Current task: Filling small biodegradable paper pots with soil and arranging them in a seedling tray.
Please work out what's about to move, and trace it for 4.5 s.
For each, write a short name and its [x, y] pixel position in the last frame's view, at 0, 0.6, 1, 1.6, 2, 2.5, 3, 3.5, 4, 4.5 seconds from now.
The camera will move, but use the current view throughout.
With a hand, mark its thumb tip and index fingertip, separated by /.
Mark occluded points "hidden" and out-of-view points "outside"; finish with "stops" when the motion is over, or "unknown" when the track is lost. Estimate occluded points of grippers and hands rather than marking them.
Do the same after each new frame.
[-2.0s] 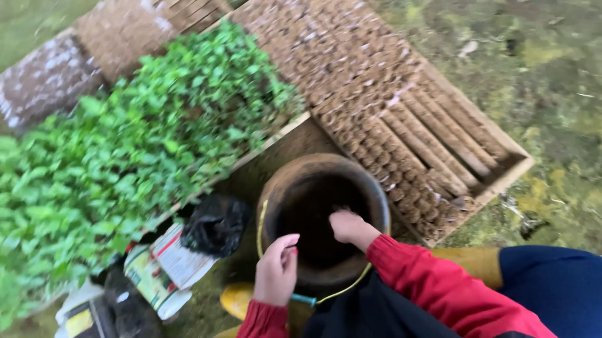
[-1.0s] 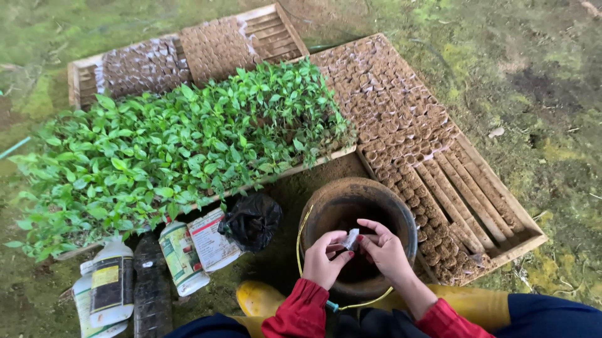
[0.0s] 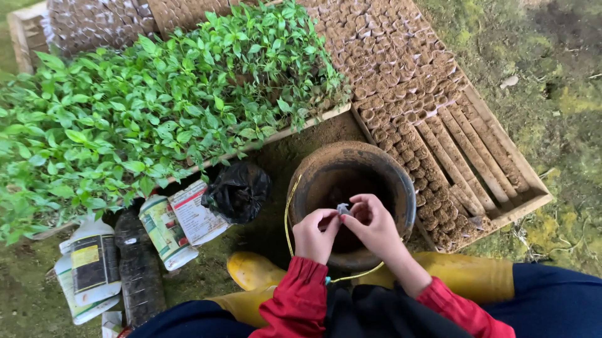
small white paper pot: [343, 209] [305, 188] [320, 201] [338, 211] [342, 216] [342, 217] [345, 216] [343, 221] [335, 214] [338, 212]
left hand: [339, 214]/[338, 210] [300, 199]/[303, 192] [315, 205]/[320, 196] [335, 217]/[336, 208] [339, 223]/[342, 211] [343, 225]/[343, 212] [341, 222]/[345, 211] [343, 224]/[347, 212] [334, 219]/[334, 205] [336, 219]/[337, 203]
right hand: [345, 216]/[351, 201] [312, 213]/[314, 195] [346, 241]/[340, 233] [360, 178]/[354, 191] [366, 174]/[359, 193] [364, 174]/[358, 195] [364, 174]/[358, 195] [359, 182]/[353, 207] [348, 203]/[346, 199] [346, 225]/[343, 222]

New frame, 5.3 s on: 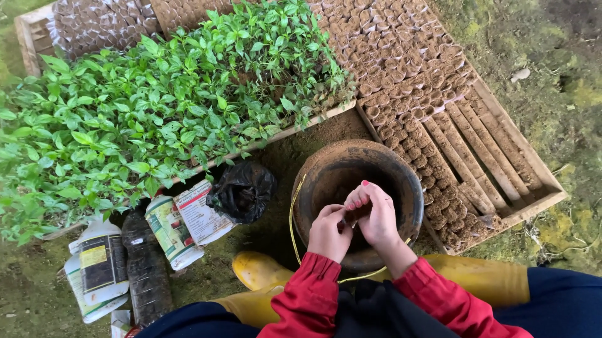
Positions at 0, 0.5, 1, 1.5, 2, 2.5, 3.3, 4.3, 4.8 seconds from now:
small white paper pot: [347, 218] [345, 215] [347, 217] [351, 221] [351, 216] [338, 211] [336, 211] [343, 214] [343, 215]
left hand: [348, 225]/[351, 210] [345, 222]/[345, 205] [348, 225]/[352, 205] [351, 230]/[350, 199] [354, 227]/[350, 208] [349, 217]/[340, 201] [350, 218]/[341, 200] [351, 220]/[343, 202] [349, 218]/[346, 204]
right hand: [364, 182]/[366, 202] [346, 213]/[351, 205] [353, 213]/[353, 209] [351, 216]/[350, 208] [366, 178]/[359, 191] [357, 186]/[349, 189] [356, 231]/[352, 225] [350, 188]/[362, 196] [345, 215]/[358, 209]

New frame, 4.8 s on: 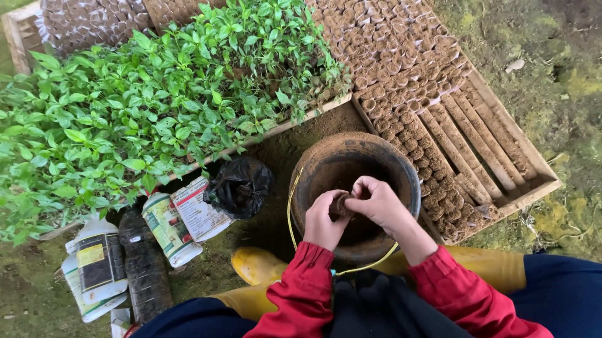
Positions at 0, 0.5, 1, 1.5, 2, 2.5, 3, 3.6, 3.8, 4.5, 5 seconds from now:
small white paper pot: [342, 205] [343, 205] [334, 210] [338, 210] [403, 188] [459, 192] [448, 199] [460, 202] [465, 202] stops
left hand: [349, 208]/[346, 194] [348, 212]/[343, 195] [345, 213]/[336, 184] [340, 216]/[332, 182] [355, 225]/[352, 194] [349, 233]/[350, 211] [349, 235]/[350, 213] [349, 236]/[353, 214] [351, 231]/[353, 211] [346, 216]/[347, 209] [323, 226]/[324, 210]
right hand: [345, 205]/[358, 198] [356, 173]/[352, 201] [365, 221]/[330, 194] [350, 224]/[337, 199] [413, 202]/[403, 181] [466, 197]/[457, 197] [463, 205]/[447, 201] [476, 208]/[450, 199] [487, 190]/[466, 175] [385, 183]/[380, 178] [340, 199]/[333, 195]

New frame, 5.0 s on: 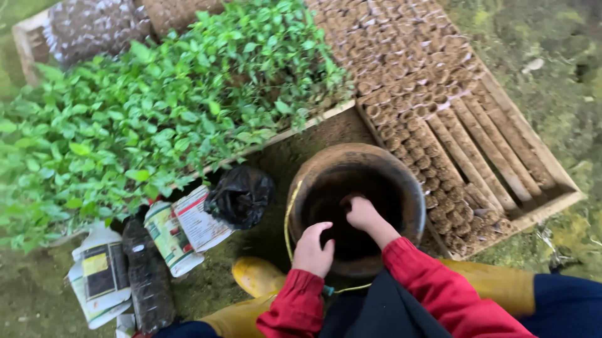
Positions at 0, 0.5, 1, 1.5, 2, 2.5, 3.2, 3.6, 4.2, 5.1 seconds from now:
small white paper pot: hidden hidden [332, 205] [331, 211] [331, 216] stops
left hand: [330, 241]/[330, 224] [331, 233]/[330, 217] [327, 214]/[316, 201] [326, 218]/[318, 204] [323, 221]/[327, 220] [327, 220]/[329, 221] [330, 220]/[338, 221] [331, 219]/[336, 212] [330, 225]/[342, 217] [329, 221]/[332, 205]
right hand: [348, 209]/[341, 204] [348, 213]/[337, 204] [346, 233]/[332, 219] [343, 242]/[326, 231] [347, 239]/[334, 235] [354, 224]/[346, 219] [350, 233]/[337, 214] [349, 233]/[337, 213] [348, 233]/[337, 212] [353, 210]/[353, 208]

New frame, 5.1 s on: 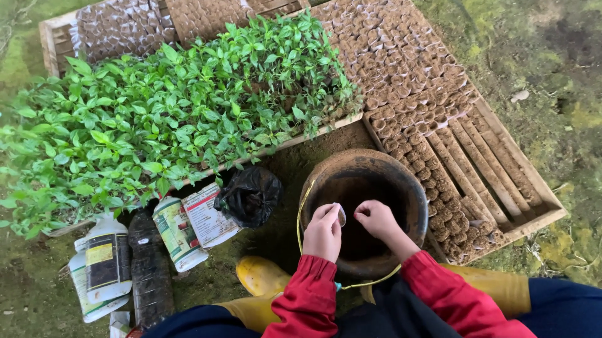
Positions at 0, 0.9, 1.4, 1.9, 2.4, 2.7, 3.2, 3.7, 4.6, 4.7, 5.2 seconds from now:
small white paper pot: [340, 216] [342, 216] [343, 218] [349, 221] [351, 221] [352, 221] [351, 222] [348, 223] [350, 217] stops
left hand: [336, 220]/[339, 205] [338, 220]/[340, 207] [338, 220]/[340, 210] [345, 224]/[348, 212] [348, 225]/[349, 212] [348, 225]/[349, 213] [349, 225]/[350, 213] [349, 225]/[350, 217] [347, 223]/[347, 210] [346, 223]/[348, 211] [345, 223]/[349, 215]
right hand: [356, 214]/[356, 212] [340, 242]/[340, 237] [351, 215]/[347, 216] [366, 183]/[360, 194] [369, 183]/[363, 200] [368, 183]/[362, 202] [366, 185]/[362, 210] [361, 189]/[360, 218] [351, 219]/[350, 209] [350, 218]/[349, 213] [354, 213]/[354, 216]

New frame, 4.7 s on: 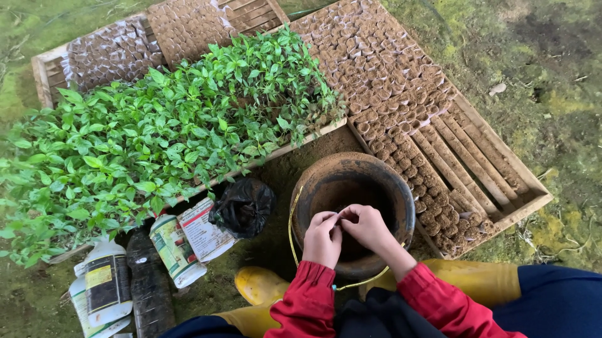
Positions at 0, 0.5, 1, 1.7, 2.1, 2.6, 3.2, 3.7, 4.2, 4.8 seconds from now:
right hand: [341, 221]/[339, 216] [344, 216]/[344, 219] [344, 216]/[348, 224] [353, 217]/[357, 215] [350, 241]/[351, 235] [336, 236]/[335, 232] [337, 219]/[341, 215] [347, 202]/[345, 203] [356, 190]/[352, 208] [351, 209]/[350, 208]

